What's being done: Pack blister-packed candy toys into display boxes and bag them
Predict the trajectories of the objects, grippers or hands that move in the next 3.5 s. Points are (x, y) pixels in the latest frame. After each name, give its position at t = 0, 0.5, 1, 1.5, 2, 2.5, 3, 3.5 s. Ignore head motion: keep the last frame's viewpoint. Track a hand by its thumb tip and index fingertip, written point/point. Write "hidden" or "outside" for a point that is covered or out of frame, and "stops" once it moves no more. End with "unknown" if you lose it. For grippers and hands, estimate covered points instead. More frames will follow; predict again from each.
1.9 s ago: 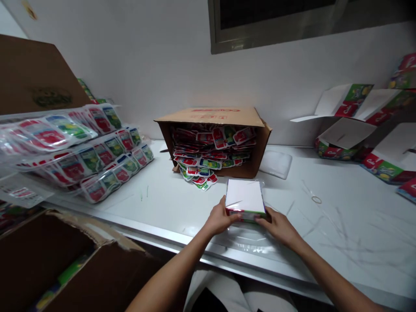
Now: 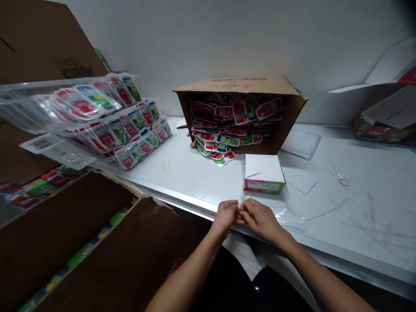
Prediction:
thin adhesive backing strip: (250, 206) (300, 204) (366, 202) hidden hidden hidden hidden hidden
left hand: (239, 209)/(239, 201) (240, 202)/(237, 201) (234, 195)/(251, 194) (244, 196)/(258, 197) (246, 194)/(260, 191) (243, 182)/(251, 175) (245, 179)/(243, 172) (233, 173)/(230, 168)

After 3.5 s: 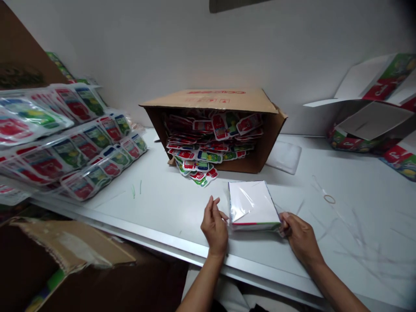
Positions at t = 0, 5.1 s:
left hand: (214, 205)/(212, 197) (204, 204)/(199, 206)
right hand: (284, 214)/(283, 227) (300, 199)/(294, 198)

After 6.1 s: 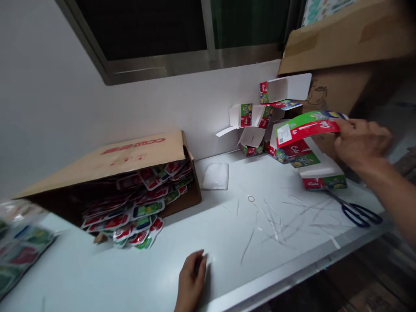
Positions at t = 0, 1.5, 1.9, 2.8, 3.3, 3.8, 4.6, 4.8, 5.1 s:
open empty display box with white interior: (318, 165) outside stops
stack of red and green candy blister packs: hidden (161, 225) (169, 277) (160, 275) (170, 287) (170, 288) (170, 288) (170, 288) (170, 283)
left hand: (206, 260)/(205, 255) (170, 305)/(158, 290) (163, 284)/(165, 281) (165, 279)/(151, 261) (166, 297)/(170, 294) (168, 299)/(170, 294) (169, 296)/(172, 290) (168, 298)/(171, 291) (166, 297)/(165, 289)
right hand: (334, 132)/(335, 121) (166, 227)/(160, 228) (185, 252)/(176, 261) (155, 265)/(159, 267) (166, 177)/(162, 174) (172, 234)/(178, 238) (181, 239)/(180, 231) (180, 230)/(176, 230) (168, 261)/(175, 267)

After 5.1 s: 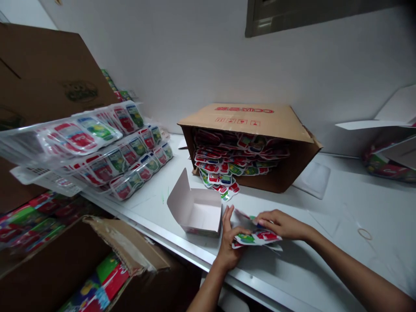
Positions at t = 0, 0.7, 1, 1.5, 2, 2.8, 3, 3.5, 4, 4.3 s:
left hand: (253, 244)/(251, 238) (255, 242)/(255, 235) (254, 240)/(252, 234) (256, 243)/(253, 232) (255, 242)/(251, 237) (252, 240)/(246, 225) (250, 241)/(242, 217) (250, 243)/(247, 234) (252, 244)/(242, 218) (251, 247)/(248, 233)
right hand: (259, 220)/(258, 226) (269, 164)/(265, 164) (267, 207)/(264, 208) (268, 180)/(265, 180) (278, 173)/(273, 167) (268, 231)/(259, 232) (269, 218)/(261, 220) (259, 163)/(257, 165) (274, 230)/(273, 231) (262, 182)/(261, 183)

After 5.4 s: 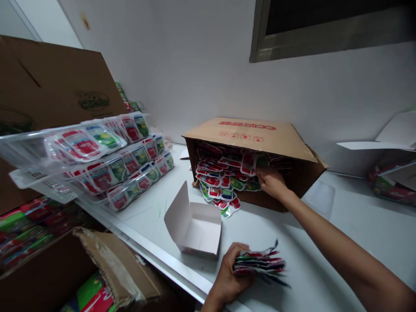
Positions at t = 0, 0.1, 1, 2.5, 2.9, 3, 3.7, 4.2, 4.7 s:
right hand: (260, 179)/(256, 177) (261, 212)/(260, 214) unknown

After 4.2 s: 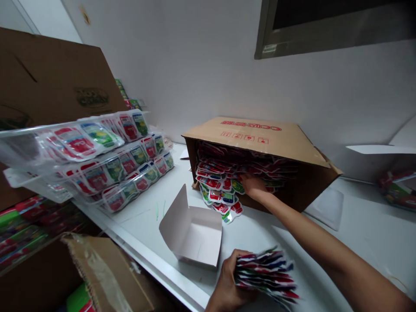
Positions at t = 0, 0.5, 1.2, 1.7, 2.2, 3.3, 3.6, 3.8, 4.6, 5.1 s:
stack of red and green candy blister packs: (265, 275) (264, 272) (269, 277) (267, 278) (269, 281) (272, 285) (269, 277) (269, 275) (271, 276) (271, 269)
left hand: (258, 295)/(253, 260) (258, 293)/(252, 258) (259, 302)/(251, 252) (259, 298)/(254, 260) (263, 300)/(242, 242) (263, 300)/(253, 257) (265, 302)/(255, 265) (267, 301)/(254, 264) (267, 305)/(255, 261) (265, 297)/(244, 240)
right hand: (243, 183)/(240, 183) (263, 209)/(259, 213) (272, 235)/(265, 237) (255, 190)/(250, 190) (254, 251)/(252, 253) (254, 253)/(253, 251) (259, 191)/(260, 192) (261, 187)/(262, 185) (269, 196)/(266, 197) (281, 232)/(268, 238)

